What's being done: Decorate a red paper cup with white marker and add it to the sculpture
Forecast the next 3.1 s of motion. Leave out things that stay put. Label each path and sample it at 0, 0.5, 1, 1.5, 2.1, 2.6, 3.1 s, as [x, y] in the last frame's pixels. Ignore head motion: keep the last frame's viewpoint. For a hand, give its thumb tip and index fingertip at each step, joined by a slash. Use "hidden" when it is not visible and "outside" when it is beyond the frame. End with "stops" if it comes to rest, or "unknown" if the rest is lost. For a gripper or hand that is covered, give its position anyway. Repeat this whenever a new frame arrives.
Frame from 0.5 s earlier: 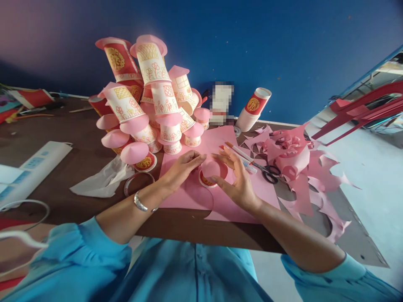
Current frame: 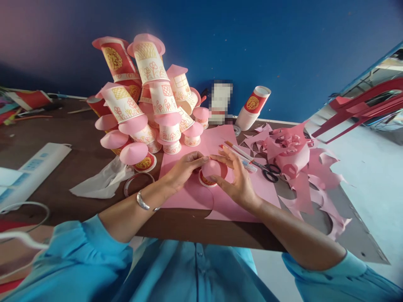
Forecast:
left hand: [214, 157]/[200, 165] [213, 158]/[201, 165] [213, 158]/[202, 164] [212, 158]/[201, 165] [215, 174]/[201, 168] [214, 172]/[199, 168] [206, 192]/[207, 162]
right hand: [209, 177]/[221, 148] [209, 176]/[222, 147] [209, 175]/[221, 147] [209, 176]/[222, 146] [210, 178]/[220, 147] [212, 178]/[223, 146] [234, 155]/[236, 141]

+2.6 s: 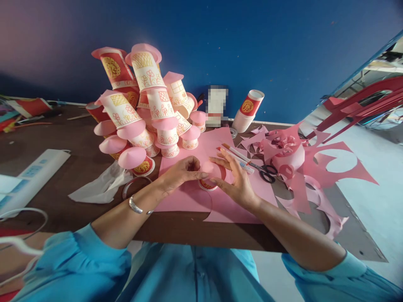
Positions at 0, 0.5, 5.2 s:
left hand: [211, 175]/[197, 171] [204, 194]/[204, 165] unknown
right hand: [209, 180]/[219, 149] [230, 157]/[232, 144] [216, 168]/[213, 160]

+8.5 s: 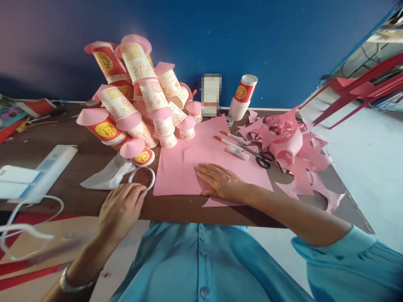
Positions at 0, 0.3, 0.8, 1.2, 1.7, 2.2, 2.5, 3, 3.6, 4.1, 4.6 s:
thin tape ring: [142, 179] [158, 177] [180, 176] [188, 163] stops
left hand: [143, 190]/[146, 189] [157, 190]/[160, 190] [176, 188]/[179, 190] [182, 173]/[185, 177] [183, 170]/[184, 171] [188, 172]/[193, 150] [189, 173]/[193, 155] [189, 175]/[193, 154] [184, 176]/[189, 151] stops
right hand: [201, 192]/[193, 172] [211, 188]/[203, 168] [200, 181]/[196, 160] [211, 174]/[203, 169] [214, 166]/[208, 164] [213, 166]/[207, 164] [214, 166]/[208, 165] [214, 166]/[209, 165] [218, 161]/[213, 161] [231, 149]/[226, 144] [227, 150]/[227, 149]

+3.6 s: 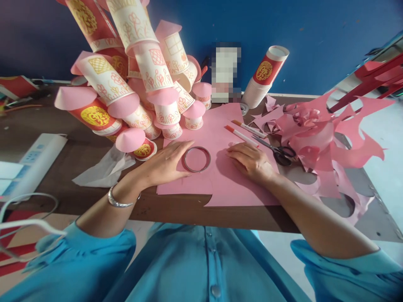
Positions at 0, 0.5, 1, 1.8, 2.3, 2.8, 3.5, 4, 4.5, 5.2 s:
white marker with red end: [244, 137] [244, 137] [244, 137] [244, 137] [244, 137] [244, 137] [245, 128] [219, 156] [254, 112] [249, 118]
red marker cap: [230, 128] [230, 128] [230, 128] [230, 128] [230, 128] [230, 128] [228, 121] [197, 157] [208, 142] [223, 132]
left hand: [190, 172]/[197, 143] [189, 171]/[195, 145] [190, 170]/[196, 143] [176, 147]/[184, 146] [192, 169]/[196, 167] [192, 164]/[194, 164] [192, 156]/[195, 145] [197, 161]/[202, 155] [208, 146]/[212, 144] [216, 205]/[213, 162]
right hand: [231, 157]/[224, 157] [246, 142]/[241, 136] [242, 144]/[241, 142] [252, 140]/[248, 134] [253, 137]/[251, 136] [252, 135]/[252, 135] [254, 136]/[250, 136] [225, 161]/[223, 156] [277, 94]/[267, 110] [263, 105]/[257, 115]

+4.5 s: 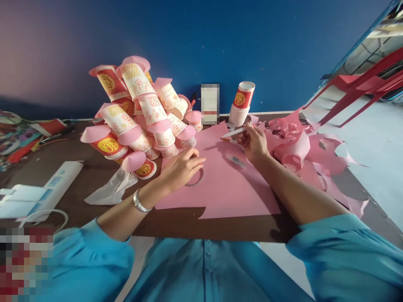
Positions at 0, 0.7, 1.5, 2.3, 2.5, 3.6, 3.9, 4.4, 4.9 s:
white marker with red end: [235, 132] [233, 136] [213, 148] [175, 161] [176, 161] [211, 162] [215, 174] [213, 190] [212, 194]
red marker cap: [200, 159] [213, 149] stops
left hand: [199, 163]/[203, 161] [210, 218]/[205, 177] [216, 219]/[207, 176] [217, 216]/[206, 175] [217, 215]/[206, 174] [208, 211]/[204, 173] [207, 208]/[204, 172] [204, 204]/[204, 172] [205, 206]/[204, 172]
right hand: [248, 117]/[246, 129] [240, 126]/[240, 133] [215, 135]/[218, 140] [159, 152]/[177, 155] [159, 153]/[176, 155] [211, 160]/[211, 163] [215, 175]/[212, 174] [215, 194]/[208, 192] [216, 201]/[209, 196]

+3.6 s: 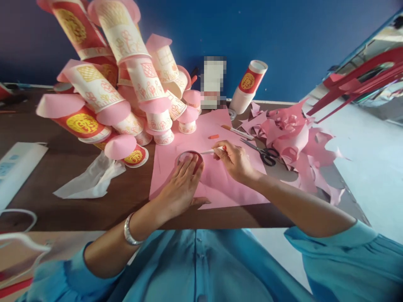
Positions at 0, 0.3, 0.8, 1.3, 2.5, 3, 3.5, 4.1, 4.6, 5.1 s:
white marker with red end: [213, 151] [218, 163] [217, 181] [218, 186] [189, 144] [189, 146] [187, 152] [180, 196] [189, 188] [183, 191]
left hand: [206, 201]/[205, 163] [205, 198]/[205, 162] [202, 194]/[204, 161] [204, 196]/[204, 161] [204, 188]/[200, 166] [181, 162]/[190, 154] [178, 150]/[183, 152] [184, 190]/[191, 191] [191, 186]/[199, 184] [184, 188]/[194, 186]
right hand: [215, 148]/[213, 151] [219, 165]/[215, 164] [219, 186]/[211, 183] [222, 194]/[214, 188] [191, 173]/[187, 153] [193, 173]/[187, 153] [195, 172]/[186, 151] [198, 164]/[187, 149] stops

